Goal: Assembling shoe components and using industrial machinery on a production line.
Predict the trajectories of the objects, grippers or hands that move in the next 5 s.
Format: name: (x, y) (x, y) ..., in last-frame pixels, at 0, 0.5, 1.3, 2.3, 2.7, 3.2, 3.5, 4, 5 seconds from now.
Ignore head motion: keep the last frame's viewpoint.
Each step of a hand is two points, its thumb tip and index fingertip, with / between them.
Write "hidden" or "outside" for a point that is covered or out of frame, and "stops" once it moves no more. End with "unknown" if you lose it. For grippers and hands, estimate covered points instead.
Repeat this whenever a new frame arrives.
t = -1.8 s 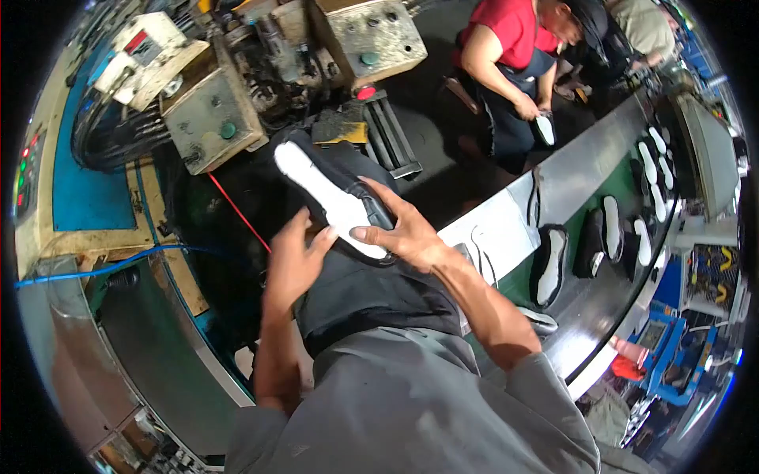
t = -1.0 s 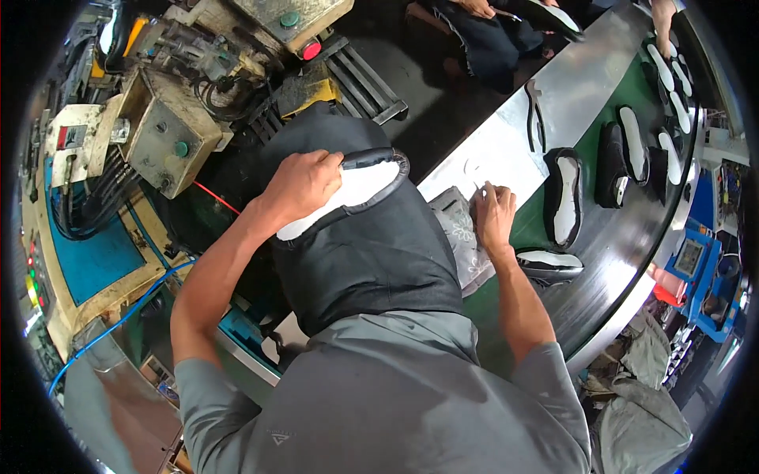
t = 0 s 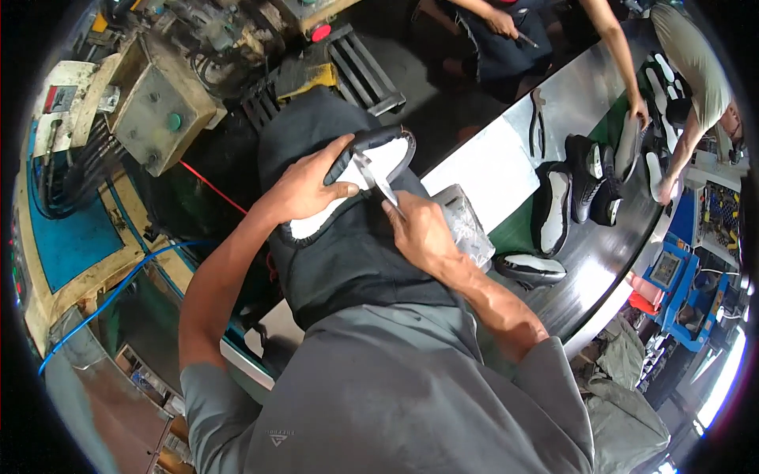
black shoe with white insole: (349, 185) (352, 181) (338, 202) (178, 333) (166, 351) stops
metal lasting pliers: (381, 184) (386, 184) (406, 169) (533, 174) (490, 164) stops
black shoe with white insole: (529, 269) (529, 269) (529, 269) (529, 269) (519, 279) (521, 284) (500, 261) (381, 177) (365, 215)
left hand: (354, 190)/(347, 137) (355, 190)/(349, 137) (350, 210)/(349, 161) (196, 307)/(184, 299) (181, 251)/(180, 242) (310, 157)/(313, 136) (481, 221)/(479, 212) (370, 194)/(361, 141) (331, 152)/(335, 129)
right hand: (385, 206)/(395, 209) (387, 211)/(394, 218) (394, 191)/(407, 194) (531, 185)/(543, 183) (532, 283)/(552, 272) (502, 295)/(517, 272) (484, 299)/(478, 273) (403, 168)/(419, 151) (386, 153)/(388, 127)

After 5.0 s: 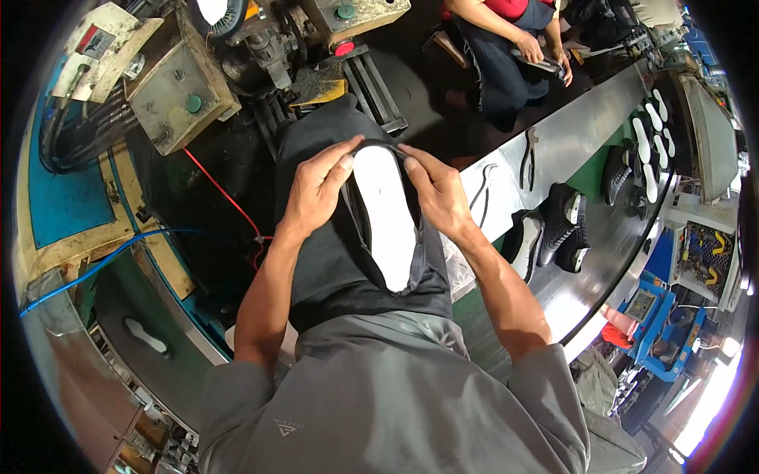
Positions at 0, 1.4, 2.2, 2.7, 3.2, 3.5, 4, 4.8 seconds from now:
black shoe with white insole: (215, 12) (215, 12) (215, 12) (215, 12) (215, 12) (215, 12) (215, 12) (142, 54)
black shoe with white insole: (383, 217) (369, 168) (375, 185) (378, 214) (385, 209) (389, 182) (379, 184) outside
left hand: (353, 159)/(359, 139) (340, 209)/(362, 141) (350, 146)/(363, 105) (362, 149)/(375, 132) (378, 243)/(363, 195) (364, 192)/(348, 168) (345, 140)/(352, 124) (105, 117)/(175, 59)
right hand: (402, 168)/(404, 146) (415, 211)/(420, 140) (382, 231)/(404, 166) (386, 232)/(402, 203) (411, 250)/(413, 212) (396, 260)/(382, 213) (391, 263)/(375, 232) (244, 25)/outside

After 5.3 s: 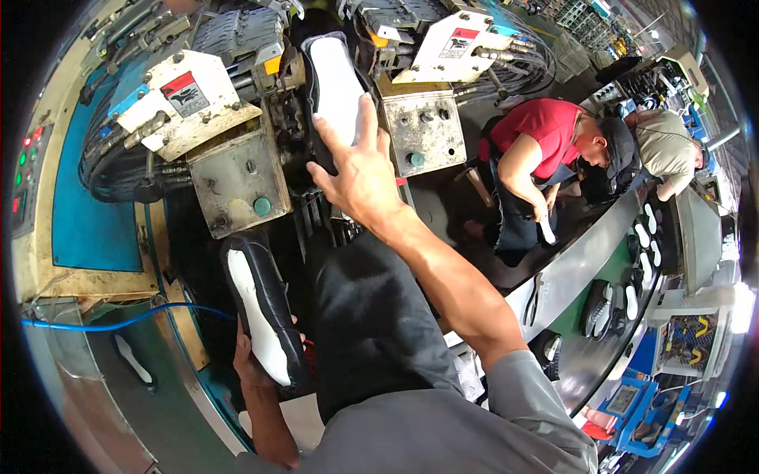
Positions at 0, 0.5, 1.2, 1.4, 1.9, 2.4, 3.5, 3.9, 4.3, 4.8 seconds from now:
black shoe with white insole: (261, 313) (297, 300) (325, 241) (325, 254) (243, 383) (135, 381) stops
black shoe with white insole: (337, 97) (331, 78) (319, 55) (316, 49) stops
black shoe with white insole: (509, 387) (509, 387) (509, 387) (509, 387) (509, 387) (509, 387) (472, 362) (419, 369) (425, 366) (432, 370)
left hand: (240, 335)/(267, 300) (274, 317)/(294, 289) (303, 259)/(307, 226) (319, 275)/(295, 228) (240, 388)/(226, 377) (172, 335)/(167, 320) (471, 315)/(476, 308) (396, 313)/(398, 299) (409, 309)/(417, 297) (424, 320)/(434, 309)
right hand: (320, 169)/(320, 119) (308, 142)/(310, 91) (291, 82)/(300, 42) (289, 173)/(321, 100) (384, 306)/(381, 289) (523, 308)/(519, 295) (456, 372)/(471, 336) (410, 350)/(422, 315) (421, 336)/(427, 307) (438, 318)/(421, 306)

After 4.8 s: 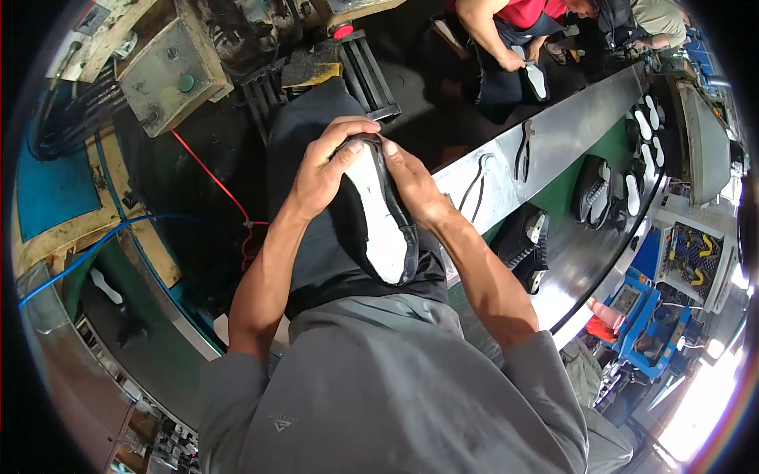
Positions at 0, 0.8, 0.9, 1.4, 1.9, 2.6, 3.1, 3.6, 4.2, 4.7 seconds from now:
black shoe with white insole: hidden hidden hidden hidden outside (153, 188) (208, 193) (208, 174) (203, 96) (203, 74)
black shoe with white insole: (379, 211) (379, 185) (373, 185) (369, 170) outside outside outside outside outside hidden
left hand: (362, 145)/(375, 131) (338, 120)/(341, 105) (335, 124)/(337, 111) (332, 122)/(334, 117) outside (153, 229)/(187, 190) (202, 227)/(224, 202) (199, 207)/(228, 189) (221, 186)/(214, 137) (221, 158)/(208, 123)
right hand: (385, 145)/(368, 140) (381, 258)/(371, 216) (385, 256)/(369, 221) (394, 248)/(377, 218) (351, 92)/(337, 29) outside (266, 54)/(288, 12) (207, 24)/outside outside outside

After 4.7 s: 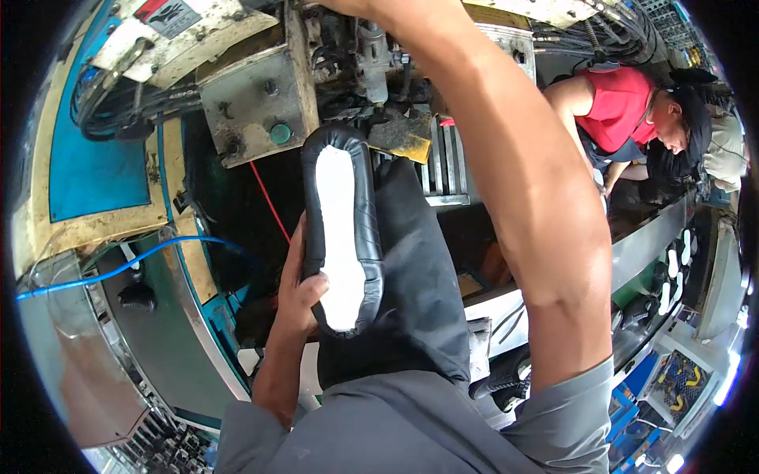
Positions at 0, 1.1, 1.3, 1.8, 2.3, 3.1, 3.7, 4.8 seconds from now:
black shoe with white insole: (340, 231) (137, 307) stops
black shoe with white insole: hidden hidden hidden hidden outside outside outside (374, 7)
black shoe with white insole: (525, 399) (525, 399) (525, 399) (541, 405) (535, 412) (467, 368) (463, 335) (597, 335)
left hand: (326, 286)/(308, 214) (240, 264)/(240, 244) (381, 264)/(386, 238) (469, 324)/(479, 305) (515, 334)/(514, 282) (419, 246)/(421, 245) (413, 229)/(406, 228) outside
right hand: (349, 6)/outside (564, 335)/(571, 324) (522, 402)/(522, 404) (500, 368)/(504, 367) (483, 360)/(513, 313) (421, 363)/(423, 341) (420, 354)/(420, 328) (486, 315)/(513, 276)

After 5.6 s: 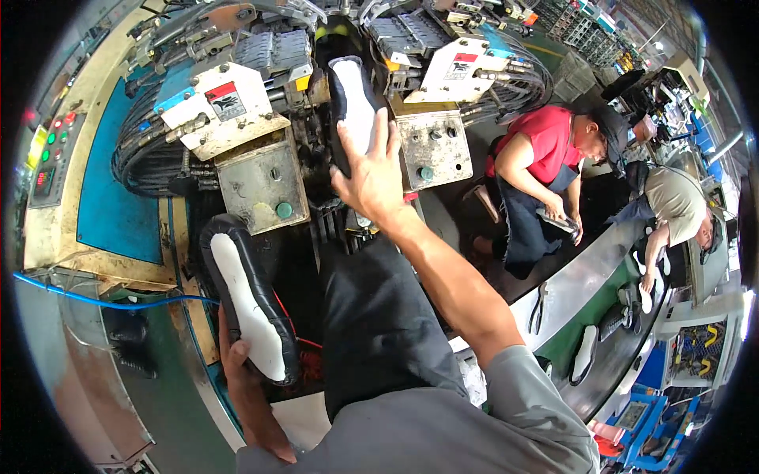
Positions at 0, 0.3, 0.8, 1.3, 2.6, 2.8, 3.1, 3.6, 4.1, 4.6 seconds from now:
black shoe with white insole: (249, 302) (291, 275) (299, 244) (250, 354) hidden hidden hidden hidden hidden hidden
black shoe with white insole: (356, 116) (356, 104) (340, 76) (324, 65) (348, 72) (352, 73) (352, 73) hidden hidden hidden
black shoe with white insole: hidden hidden hidden hidden (510, 409) (513, 377) (473, 337) (426, 349) (432, 349) (434, 347)
left hand: (242, 347)/(231, 295) (299, 333)/(260, 267) (305, 304)/(270, 272) (264, 365)/(238, 359) (460, 332)/(461, 321) (487, 339)/(485, 342) (463, 335)/(453, 297) (412, 327)/(404, 305) (411, 308)/(408, 298) (411, 325)/(408, 301)
right hand: (339, 171)/(343, 123) (340, 169)/(346, 123) (326, 94)/(331, 55) (343, 78)/(336, 47) (484, 421)/(490, 415) (485, 403)/(516, 379) (453, 352)/(474, 324) (448, 338)/(444, 336) (451, 340)/(447, 341) (451, 338)/(449, 342)

